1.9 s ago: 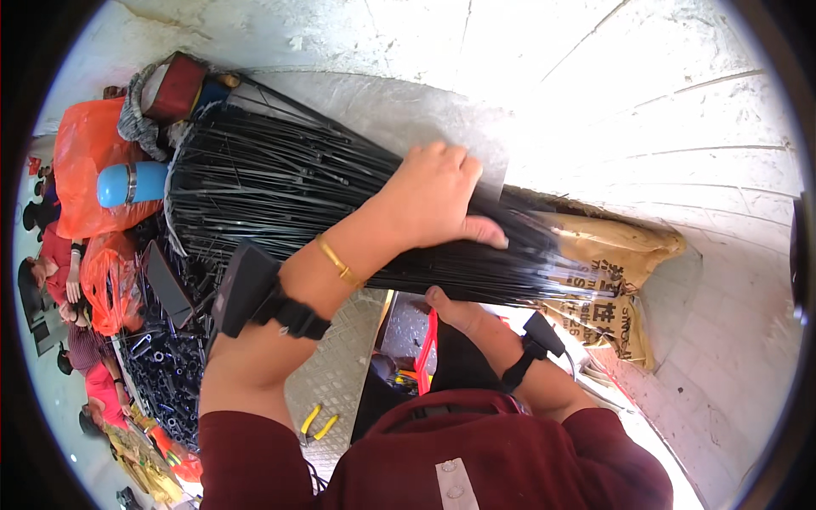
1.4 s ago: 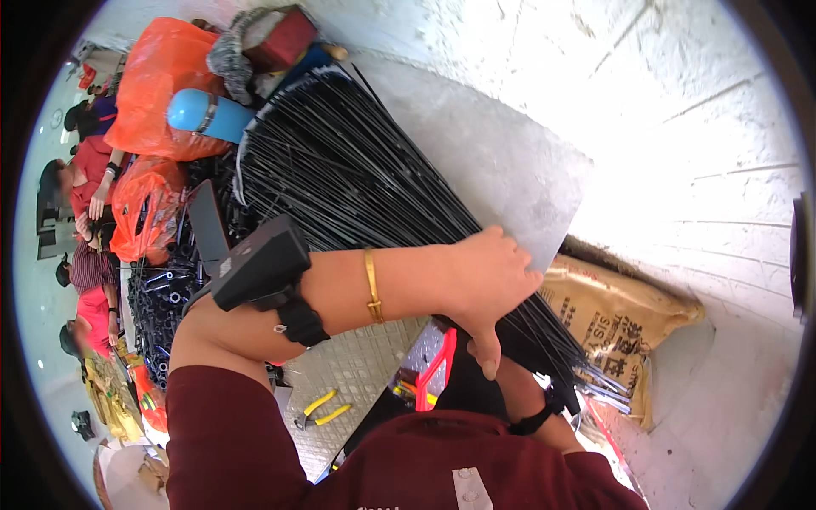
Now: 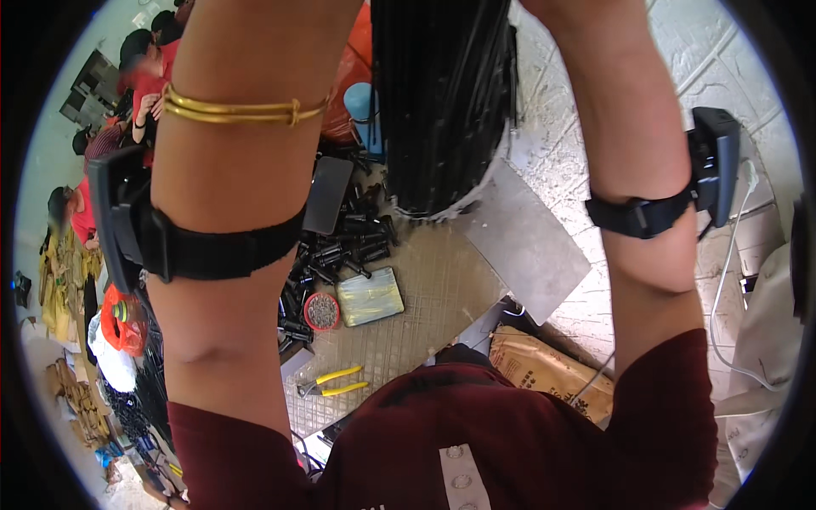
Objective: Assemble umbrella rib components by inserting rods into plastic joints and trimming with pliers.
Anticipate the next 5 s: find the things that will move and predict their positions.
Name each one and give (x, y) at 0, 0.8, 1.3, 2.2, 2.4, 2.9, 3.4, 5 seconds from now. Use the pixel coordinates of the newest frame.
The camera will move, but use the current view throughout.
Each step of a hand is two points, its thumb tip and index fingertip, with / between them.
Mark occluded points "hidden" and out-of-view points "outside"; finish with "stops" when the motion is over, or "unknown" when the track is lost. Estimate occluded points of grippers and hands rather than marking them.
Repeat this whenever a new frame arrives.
large bundle of black umbrella ribs: hidden (477, 61) (490, 136) (452, 147) (453, 106) (529, 177) (487, 240) (470, 223)
grey cloth tie strip: hidden (497, 208) (491, 224) (490, 224) (476, 237) hidden hidden (392, 142)

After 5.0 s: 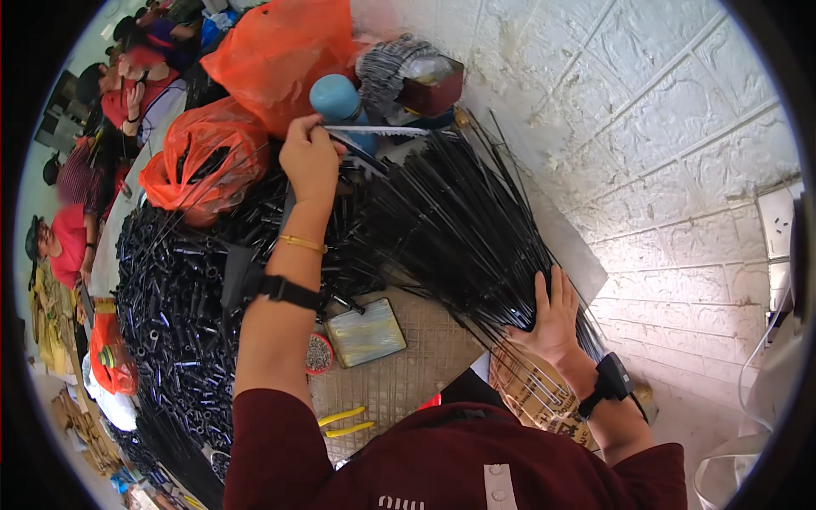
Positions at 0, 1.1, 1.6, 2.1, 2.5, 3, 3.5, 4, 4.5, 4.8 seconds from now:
large bundle of black umbrella ribs: (474, 236) (494, 292) stops
grey cloth tie strip: (370, 135) (143, 419) (377, 445) (409, 385) (483, 482) (456, 358) (447, 308) stops
small set of black umbrella ribs: hidden hidden hidden hidden hidden hidden hidden (517, 260) (524, 212) (536, 206)
right hand: (515, 329)/(541, 272) (492, 339)/(501, 280) (398, 445)/(384, 438) (421, 459)/(442, 463) (472, 507)/(470, 504) (462, 351)/(462, 343) (443, 332)/(450, 326) (513, 280)/(538, 259) (537, 235)/(541, 227) (533, 221)/(550, 212)

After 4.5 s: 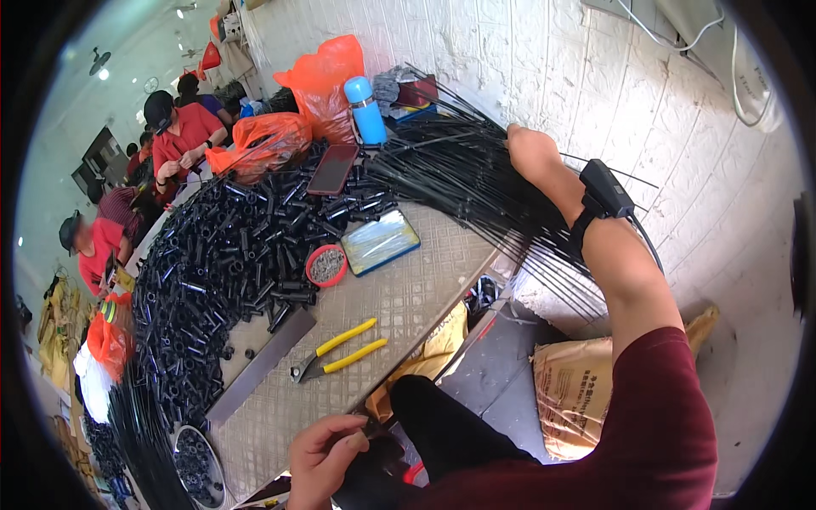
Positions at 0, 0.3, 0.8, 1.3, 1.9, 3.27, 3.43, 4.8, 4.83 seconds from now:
small set of black umbrella ribs: (500, 130) (506, 124) (508, 138) (488, 59) (471, 59) (338, 174) (194, 344) (386, 458) (385, 455)
left hand: (357, 436)/(359, 421) (400, 401)/(405, 382) (497, 275)/(492, 235) (494, 237)/(480, 196) (483, 228)/(468, 194) (302, 476)/(287, 408) outside/(158, 506) (386, 452)/(387, 439) (388, 449)/(389, 436)
right hand: (516, 144)/(518, 142) (508, 133)/(520, 129) (505, 146)/(520, 155) (501, 77)/(506, 72) (455, 52)/(467, 65) (275, 0)/(249, 47) (102, 254)/(108, 256) (428, 473)/(435, 481) (429, 469)/(436, 479)

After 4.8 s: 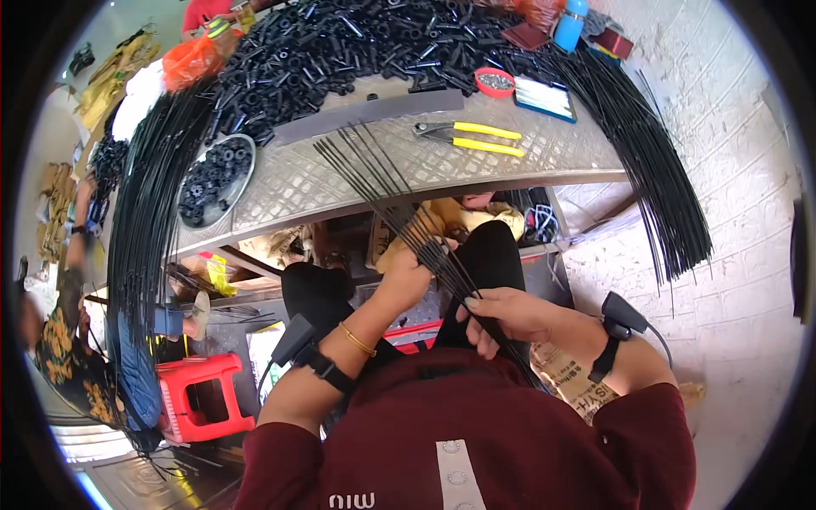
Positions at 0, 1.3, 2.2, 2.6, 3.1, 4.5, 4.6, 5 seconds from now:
small set of black umbrella ribs: (437, 261) (396, 126) (374, 157) (347, 149) (349, 159) (354, 96) (352, 97) (317, 112)
left hand: (445, 257)/(451, 247) (413, 212)/(425, 205) (395, 205)/(408, 198) (375, 201)/(343, 143) (364, 212)/(375, 161) (308, 122)/(325, 107) (321, 116)/(335, 86) (316, 117)/(332, 92)
right hand: (471, 300)/(463, 319) (412, 3)/(371, 37) (393, 117)/(370, 94) (346, 144)/(337, 141) (378, 209)/(342, 208) (547, 97)/(549, 96) (553, 83)/(553, 84) (398, 97)/(380, 82)

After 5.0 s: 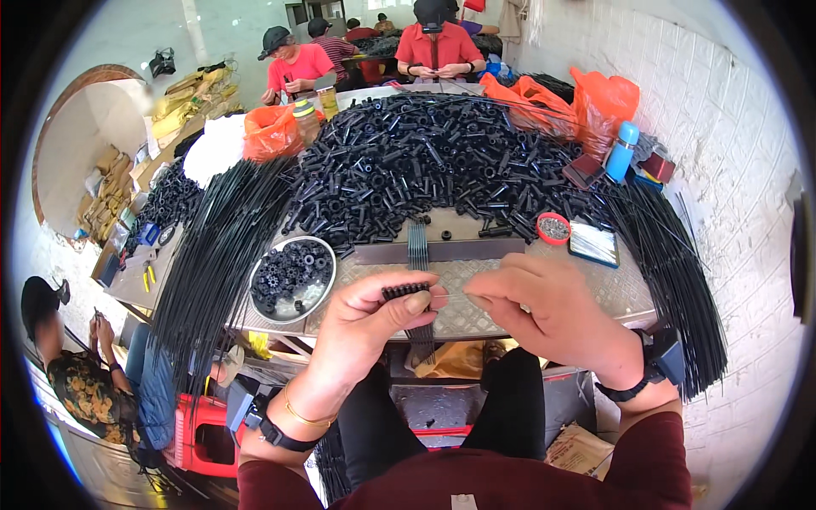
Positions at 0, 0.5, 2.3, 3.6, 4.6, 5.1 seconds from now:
thin metal wire: (456, 295) (451, 299) (448, 311) hidden (423, 345) hidden
left hand: (418, 299)/(431, 275) (422, 311)/(436, 292) (422, 325)/(438, 306) (387, 288)/(437, 263) (424, 338)/(427, 299) (418, 354)/(421, 302)
right hand: (487, 303)/(477, 291) (485, 301)/(470, 292) (482, 318)/(468, 304) (438, 338)/(427, 289) (406, 351)/(396, 333) (570, 238)/(571, 233)

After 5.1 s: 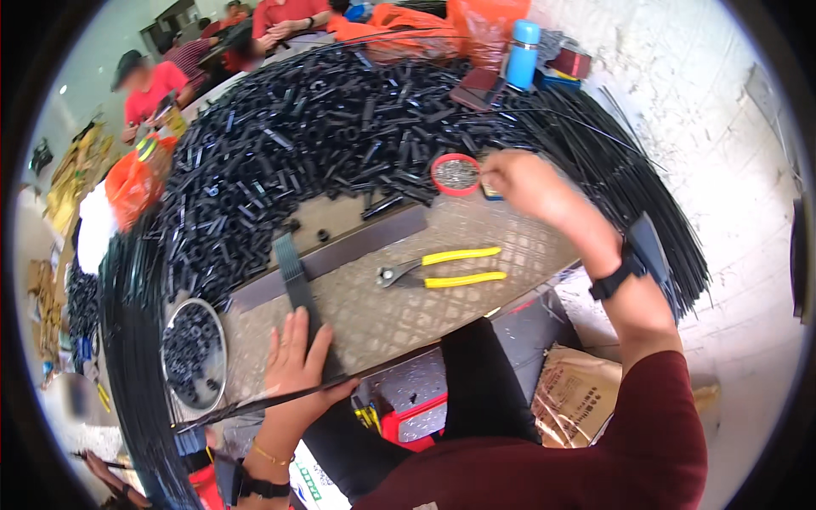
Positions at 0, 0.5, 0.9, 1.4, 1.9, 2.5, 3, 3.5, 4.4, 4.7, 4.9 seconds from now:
small set of black umbrella ribs: (312, 331) (318, 334) (324, 328) (338, 366) (337, 362) (335, 363) (335, 365) (340, 362) (310, 341) (332, 338) (331, 356)
thin metal wire: hidden hidden (514, 153) (319, 242) (307, 247) (298, 251) (296, 253) (297, 249) hidden hidden hidden
left hand: (351, 384)/(326, 331) (351, 382)/(326, 326) (361, 380)/(334, 327) (370, 393)/(343, 349) (370, 394)/(341, 353) (368, 395)/(339, 353) (369, 392)/(341, 350) (372, 390)/(344, 346) (352, 397)/(324, 352) (375, 389)/(344, 344) (372, 395)/(344, 352)
right hand: (486, 183)/(485, 175) (518, 177)/(521, 175) (531, 158)/(529, 156) (348, 235)/(331, 231) (336, 242)/(324, 240) (325, 236)/(312, 241) (311, 239)/(300, 236) (309, 239)/(304, 228) (416, 147)/(413, 139) (533, 180)/(536, 175) (532, 180)/(534, 177)

